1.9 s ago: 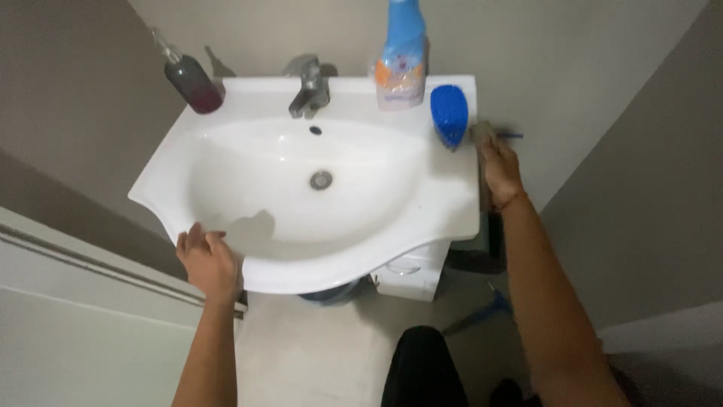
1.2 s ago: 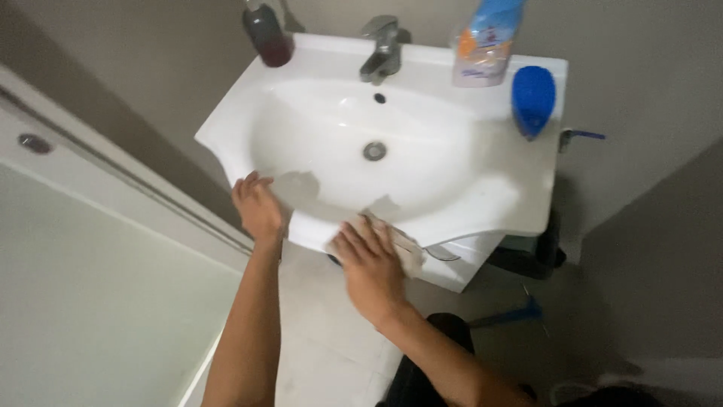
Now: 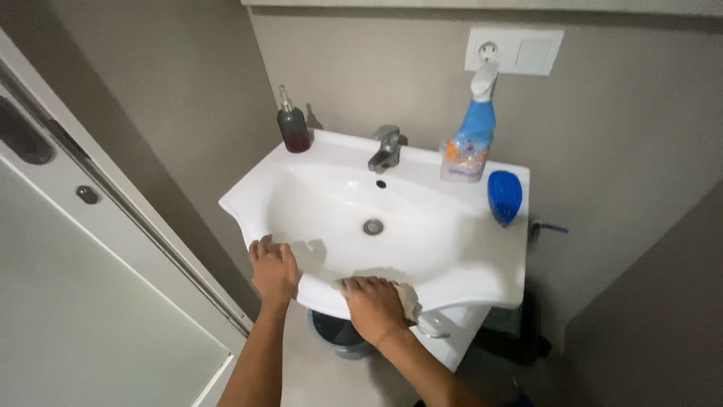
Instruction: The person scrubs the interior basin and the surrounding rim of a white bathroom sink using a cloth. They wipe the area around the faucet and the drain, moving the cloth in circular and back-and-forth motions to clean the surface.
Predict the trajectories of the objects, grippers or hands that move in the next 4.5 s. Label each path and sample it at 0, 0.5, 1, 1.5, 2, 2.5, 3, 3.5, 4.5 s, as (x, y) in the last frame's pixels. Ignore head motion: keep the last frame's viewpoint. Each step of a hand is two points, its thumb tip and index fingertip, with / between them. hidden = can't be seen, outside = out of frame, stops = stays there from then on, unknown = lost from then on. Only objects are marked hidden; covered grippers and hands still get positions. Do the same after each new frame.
beige cleaning cloth: (399, 297) (509, 261) (402, 295) (393, 295) (498, 263) (403, 302) (519, 249) (399, 290) (424, 151)
left hand: (285, 249)/(285, 249) (287, 245)/(288, 250) (278, 245)/(287, 245) (280, 247)/(287, 247) (280, 251)/(289, 246) (278, 254)/(290, 252) (280, 253)/(287, 251) (283, 240)/(276, 234) (382, 154)/(379, 149)
right hand: (353, 295)/(349, 285) (496, 271)/(493, 262) (357, 307)/(352, 288) (350, 304)/(334, 290) (480, 271)/(476, 267) (377, 305)/(373, 298) (501, 263)/(493, 253) (352, 295)/(344, 291) (434, 135)/(429, 149)

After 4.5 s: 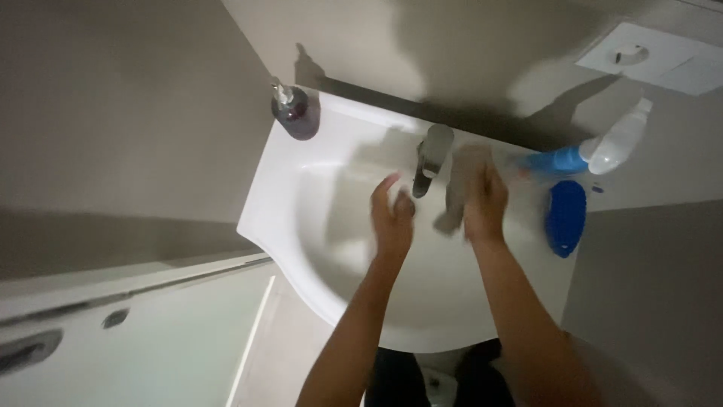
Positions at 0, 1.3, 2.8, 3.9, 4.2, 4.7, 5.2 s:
beige cleaning cloth: (463, 187) (467, 147) (460, 123) (461, 118) (453, 163) (447, 152) (445, 155)
left hand: (404, 192)/(399, 178) (443, 165)/(442, 166) (441, 161)/(443, 164) (438, 156)/(442, 160) (440, 151)/(448, 165) (433, 125)/(445, 144) (422, 143)/(445, 159)
right hand: (481, 166)/(470, 182) (472, 126)/(465, 144) (449, 146)/(443, 125) (449, 133)/(446, 117) (450, 184)/(446, 154) (445, 163)/(440, 139) (444, 166)/(442, 137)

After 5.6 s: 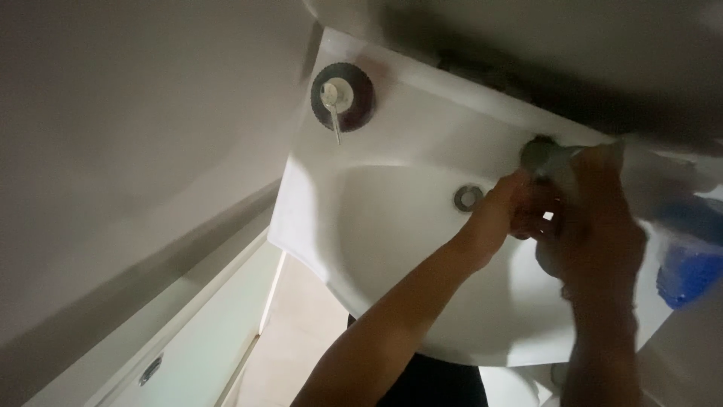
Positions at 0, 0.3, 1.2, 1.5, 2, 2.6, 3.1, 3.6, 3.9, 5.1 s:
beige cleaning cloth: (582, 187) (545, 228) (554, 171) (534, 283) (420, 275) (319, 217) (314, 170) (410, 175) (483, 87) (386, 133)
left hand: (519, 167)/(559, 203) (514, 174)/(549, 194) (501, 173)/(532, 182) (377, 211)/(373, 203) (315, 226)/(290, 227) (318, 244)/(301, 234) (318, 250)/(301, 231) (319, 249)/(302, 232) (323, 250)/(306, 232) (322, 248)/(300, 240)
right hand: (556, 203)/(574, 164) (545, 264)/(553, 207) (549, 193)/(550, 154) (534, 273)/(514, 253) (387, 262)/(392, 263) (293, 247)/(294, 232) (281, 192)/(276, 182) (406, 163)/(399, 155) (468, 92)/(479, 73) (376, 147)/(365, 147)

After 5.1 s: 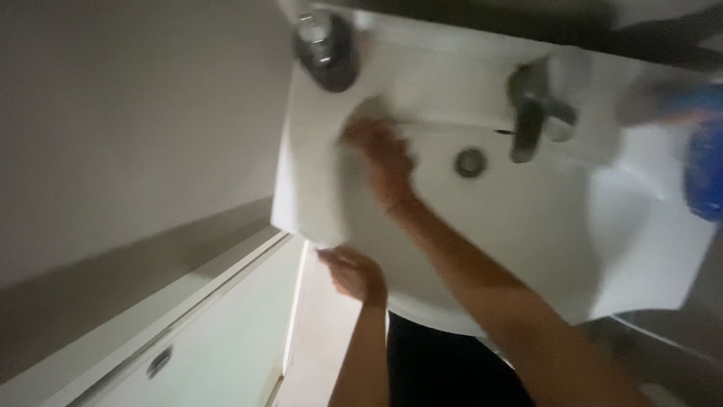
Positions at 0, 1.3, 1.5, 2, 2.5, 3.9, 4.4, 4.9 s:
beige cleaning cloth: (371, 127) (400, 190) (391, 186) (534, 206) (453, 161) (324, 158) (345, 182) (310, 134)
right hand: (364, 141)/(355, 144) (378, 187)/(383, 164) (377, 198)/(373, 181) (532, 221)/(521, 204) (435, 164)/(434, 158) (326, 185)/(306, 172) (348, 191)/(338, 193) (313, 152)/(293, 137)

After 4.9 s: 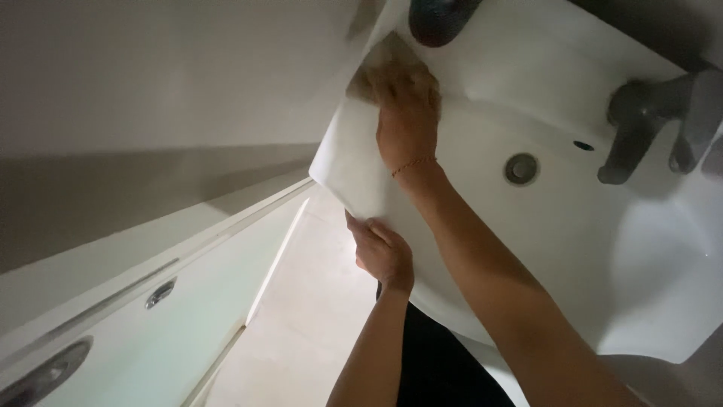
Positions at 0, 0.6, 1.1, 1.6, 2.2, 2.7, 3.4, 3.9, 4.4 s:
beige cleaning cloth: (391, 74) (373, 170) (372, 174) (375, 177) (390, 149) (550, 284) (460, 251) (534, 271) (541, 200)
right hand: (384, 96)/(370, 69) (360, 213)/(353, 184) (353, 212)/(343, 179) (360, 219)/(350, 181) (395, 172)/(373, 159) (532, 293)/(530, 271) (452, 249)/(449, 236) (513, 274)/(510, 269) (550, 201)/(536, 208)

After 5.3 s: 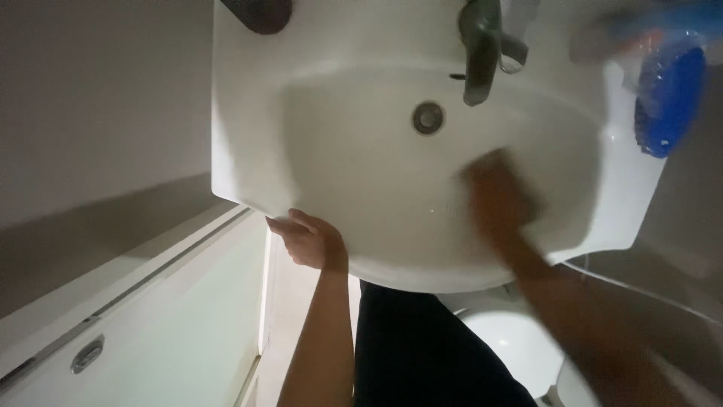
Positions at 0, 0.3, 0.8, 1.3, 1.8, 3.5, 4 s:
beige cleaning cloth: (500, 184) (354, 155) (415, 138) (362, 139) (452, 148) (467, 168) (420, 196)
left hand: (289, 212)/(275, 218) (292, 215)/(272, 222) (290, 212)/(267, 221) (288, 212)/(279, 220) (288, 212)/(268, 219) (300, 219)/(272, 230) (306, 213)/(277, 224)
right hand: (477, 185)/(476, 179) (341, 161)/(338, 131) (399, 148)/(389, 133) (348, 141)/(342, 135) (433, 151)/(439, 139) (454, 149)/(474, 152) (410, 202)/(397, 194)

